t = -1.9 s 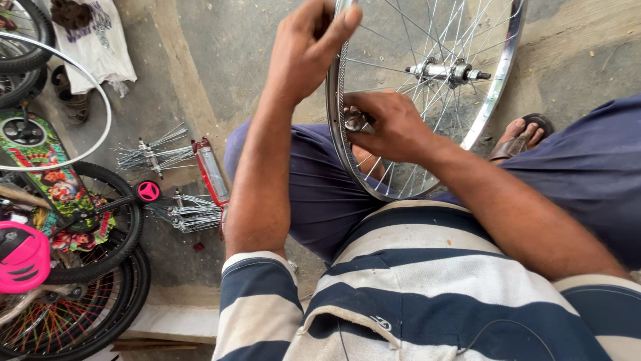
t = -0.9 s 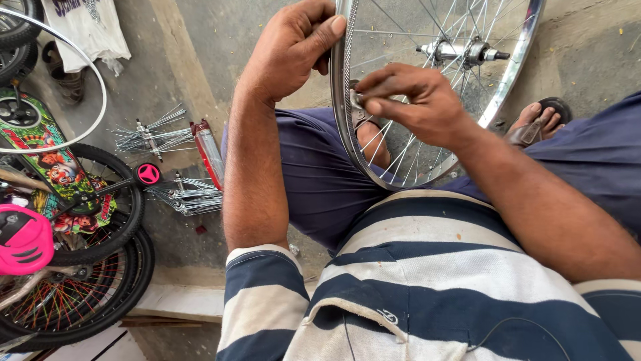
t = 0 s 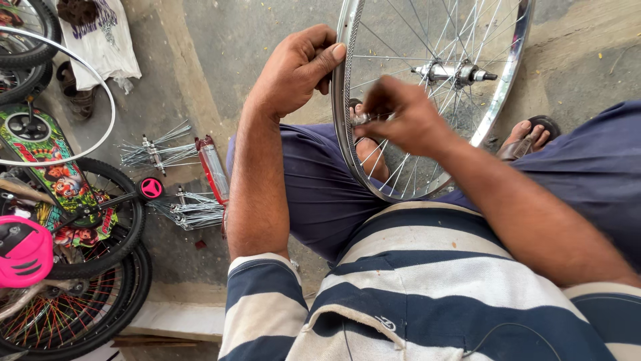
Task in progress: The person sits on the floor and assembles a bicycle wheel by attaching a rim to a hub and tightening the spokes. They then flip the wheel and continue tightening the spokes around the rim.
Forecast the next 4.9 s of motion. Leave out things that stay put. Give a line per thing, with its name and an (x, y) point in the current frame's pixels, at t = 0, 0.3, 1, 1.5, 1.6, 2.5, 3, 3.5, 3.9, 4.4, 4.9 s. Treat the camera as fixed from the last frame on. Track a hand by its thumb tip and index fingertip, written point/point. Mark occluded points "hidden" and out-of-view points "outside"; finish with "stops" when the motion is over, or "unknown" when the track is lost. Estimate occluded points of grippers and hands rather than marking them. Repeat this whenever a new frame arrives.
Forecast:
silver spoked bicycle wheel: (442, 72) (443, 71) (442, 71) (443, 74) (436, 79) (444, 66) (444, 64) (428, 63) (452, 60) stops
small round metal spoke wrench: (359, 118) (357, 117) (357, 119) (361, 123) (355, 127) (363, 136) (363, 133) (373, 130) (377, 87) (366, 94) (366, 95)
left hand: (344, 46)/(340, 60) (343, 45)/(340, 60) (343, 45)/(340, 59) (340, 36)/(339, 56) (337, 20)/(342, 35) (340, 102)/(343, 28) (346, 91)/(343, 30) (344, 84)/(342, 29) (353, 98)/(352, 42) (351, 105)/(346, 53) (353, 109)/(347, 56)
right hand: (357, 133)/(361, 112) (356, 134)/(355, 117) (356, 131)/(359, 119) (356, 138)/(357, 114) (354, 142)/(350, 117) (367, 151)/(362, 137) (365, 146)/(363, 134) (375, 147)/(377, 130) (375, 108)/(382, 91) (369, 108)/(369, 91) (370, 114)/(370, 104)

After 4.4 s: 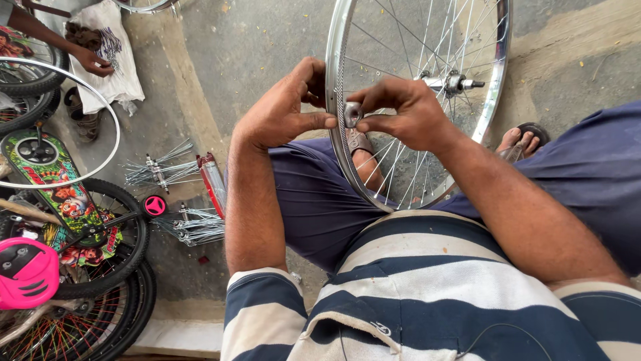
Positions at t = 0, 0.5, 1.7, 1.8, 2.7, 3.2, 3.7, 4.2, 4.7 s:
silver spoked bicycle wheel: (429, 83) (430, 83) (425, 86) (425, 86) (427, 86) (426, 90) (417, 94) (416, 97) (422, 96)
small round metal spoke wrench: (353, 114) (353, 115) (366, 113) (365, 113) (351, 117) (352, 127) (347, 130) (345, 134) (351, 132)
left hand: (339, 125)/(332, 78) (341, 129)/(333, 80) (337, 130)/(332, 81) (337, 130)/(331, 81) (338, 131)/(332, 83) (337, 132)/(331, 87) (325, 75)/(325, 70) (322, 69)/(325, 69) (328, 65)/(328, 67)
right hand: (356, 127)/(355, 112) (357, 133)/(356, 124) (353, 134)/(366, 115) (353, 133)/(365, 114) (345, 129)/(347, 119) (345, 139)/(342, 115) (348, 146)/(342, 122) stops

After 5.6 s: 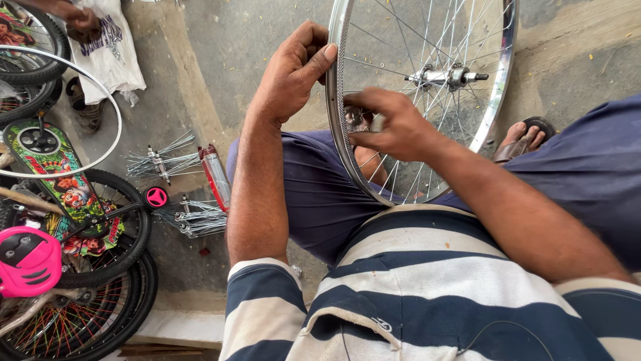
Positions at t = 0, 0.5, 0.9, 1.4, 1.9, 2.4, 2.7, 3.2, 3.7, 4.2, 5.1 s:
left hand: (333, 48)/(334, 49) (333, 51)/(335, 52) (333, 52)/(333, 52) (340, 5)/(343, 8) (339, 76)/(328, 74) (348, 72)/(337, 69) (349, 73)/(336, 73) (353, 77)/(340, 73) (354, 78)/(338, 75) (352, 78)/(339, 71) (349, 80)/(335, 73)
right hand: (351, 135)/(349, 114) (352, 131)/(353, 122) (352, 134)/(350, 121) (353, 135)/(350, 120) (354, 133)/(355, 121) (354, 130)/(352, 109) (356, 134)/(353, 119) (357, 136)/(359, 119) (353, 138)/(356, 111) (351, 140)/(350, 112) (358, 133)/(359, 124)

